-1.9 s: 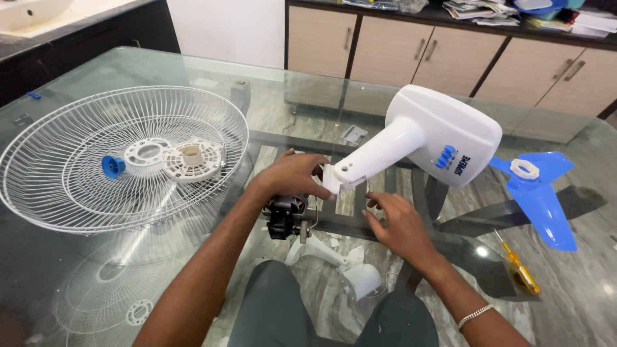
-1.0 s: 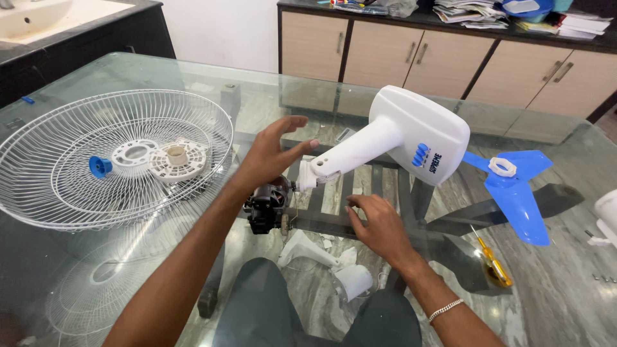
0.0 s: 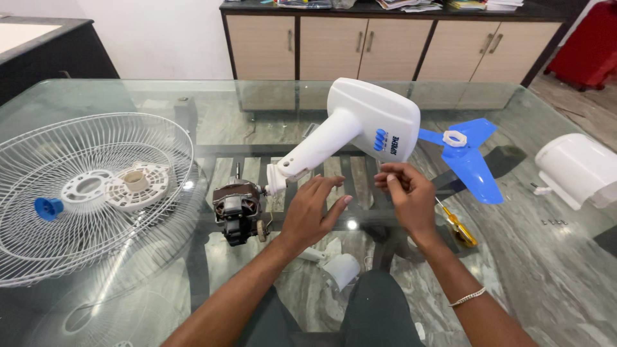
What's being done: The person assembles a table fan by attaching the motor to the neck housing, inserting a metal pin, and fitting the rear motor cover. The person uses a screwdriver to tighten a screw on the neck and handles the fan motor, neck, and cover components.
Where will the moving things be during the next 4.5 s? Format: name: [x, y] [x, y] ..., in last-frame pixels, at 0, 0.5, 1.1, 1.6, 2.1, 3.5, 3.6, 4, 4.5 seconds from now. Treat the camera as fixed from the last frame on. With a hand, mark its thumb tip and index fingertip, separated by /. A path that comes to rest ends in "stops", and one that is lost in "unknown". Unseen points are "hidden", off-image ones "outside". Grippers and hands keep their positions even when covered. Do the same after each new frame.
metal pin with white knob: [540, 190] [540, 190] [540, 190] [541, 192] [522, 182] [351, 185] stops
left hand: [346, 200]/[341, 182] [346, 206]/[344, 185] [345, 211]/[341, 185] [348, 212]/[343, 182] [345, 210]/[339, 177] [349, 206]/[340, 174] [350, 207]/[341, 174] [351, 207]/[347, 175] [292, 176]/[267, 148]
right hand: [390, 174]/[381, 166] [429, 172]/[431, 163] [527, 192]/[533, 182] [539, 199]/[537, 187] [513, 184]/[520, 184] [352, 190]/[357, 182] [350, 191]/[355, 183] [348, 194]/[350, 185] [347, 194]/[349, 186]

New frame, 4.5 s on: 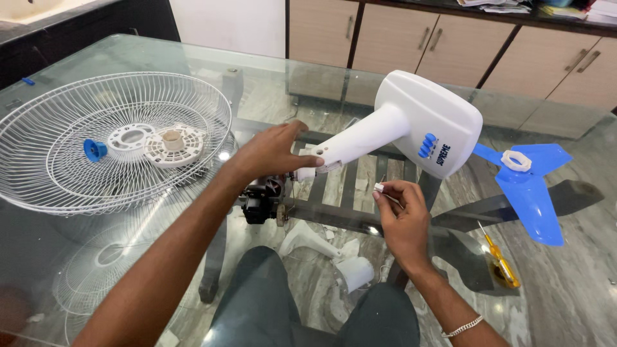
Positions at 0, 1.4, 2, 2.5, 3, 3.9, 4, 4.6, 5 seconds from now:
white fan stand with base and neck: [398, 120] [418, 133] [413, 132] [423, 137] stops
metal pin with white knob: [383, 191] [374, 192] [366, 195] [387, 182] [372, 192] [339, 167] [339, 165] [332, 166] [338, 168]
left hand: [323, 165]/[303, 132] [331, 193]/[328, 164] [344, 189]/[322, 168] [336, 187]/[327, 154] [334, 192]/[324, 157] stops
right hand: [377, 195]/[381, 187] [376, 198]/[376, 188] [370, 200]/[370, 192] [390, 188]/[390, 179] [376, 198]/[375, 187] [343, 173]/[341, 157] [340, 171]/[339, 157] [338, 176]/[332, 162] [334, 184]/[343, 156]

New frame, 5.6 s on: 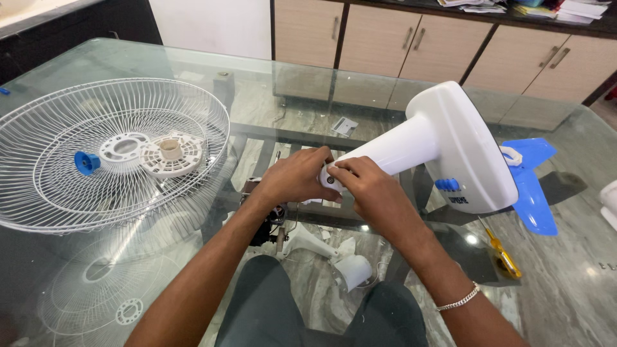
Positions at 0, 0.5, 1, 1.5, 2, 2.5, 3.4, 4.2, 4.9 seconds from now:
metal pin with white knob: [338, 173] [337, 174] [330, 160] [330, 160] [330, 160] [330, 160] [335, 159] stops
left hand: [338, 203]/[327, 166] [336, 200]/[327, 164] [334, 187]/[326, 154] [330, 183]/[321, 151] [332, 183]/[324, 158] [334, 182]/[325, 163] [336, 181]/[328, 154] [337, 190]/[329, 156] [335, 190]/[326, 155]
right hand: [358, 187]/[331, 169] [333, 180]/[353, 186] [379, 162]/[380, 140] [359, 184]/[353, 145] [364, 172]/[354, 146] [367, 174]/[357, 144] [335, 172]/[330, 147] [355, 165]/[350, 136] [336, 171]/[351, 156]

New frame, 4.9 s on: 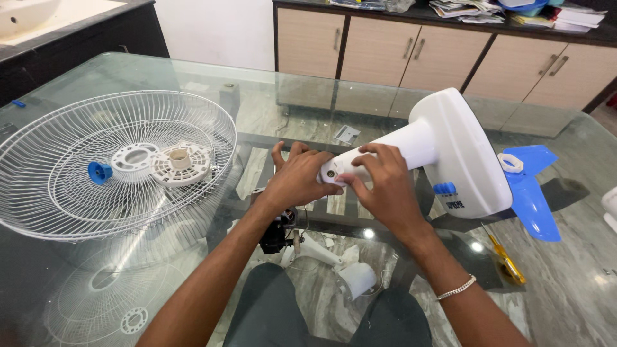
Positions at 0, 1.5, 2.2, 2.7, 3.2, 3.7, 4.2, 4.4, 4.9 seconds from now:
black metal fan motor: [276, 220] [293, 234] stops
left hand: [340, 197]/[331, 163] [328, 159]/[310, 129] [333, 178]/[346, 176] [333, 183]/[315, 157] [337, 184]/[338, 167] [327, 167]/[333, 140] [349, 176]/[324, 167] [352, 182]/[332, 170] [326, 181]/[335, 148]
right hand: [342, 178]/[356, 164] [446, 160]/[479, 131] [439, 160]/[474, 130] [440, 161]/[474, 132] [440, 159]/[475, 130] [445, 161]/[481, 131] stops

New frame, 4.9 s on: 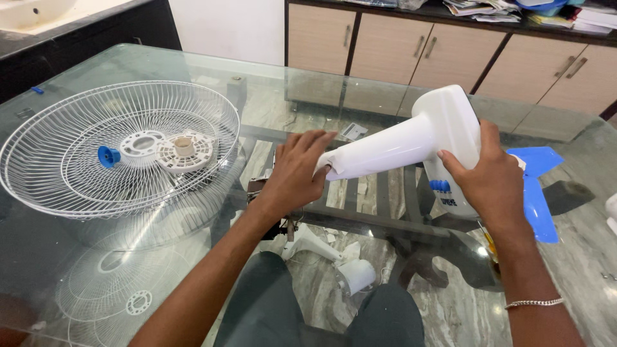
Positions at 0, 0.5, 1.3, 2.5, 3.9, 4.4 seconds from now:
left hand: [322, 170]/[331, 138] [350, 174]/[330, 158] [324, 162]/[335, 143] [339, 176]/[329, 157] [341, 174]/[325, 162] [335, 178]/[329, 157]

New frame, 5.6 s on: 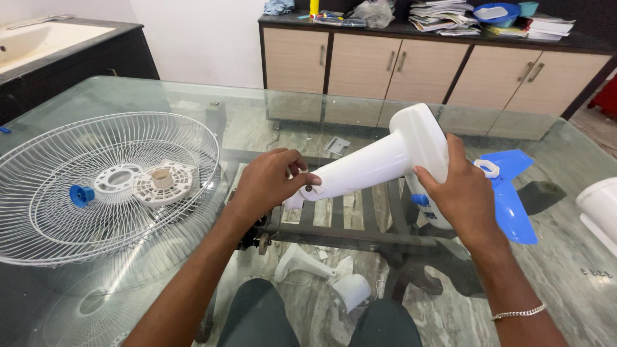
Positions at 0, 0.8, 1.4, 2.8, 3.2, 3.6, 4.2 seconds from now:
left hand: [317, 184]/[301, 173] [312, 192]/[326, 182] [331, 187]/[294, 193] [305, 194]/[323, 190] [331, 196]/[302, 179] [329, 198]/[304, 185] [323, 209]/[307, 178]

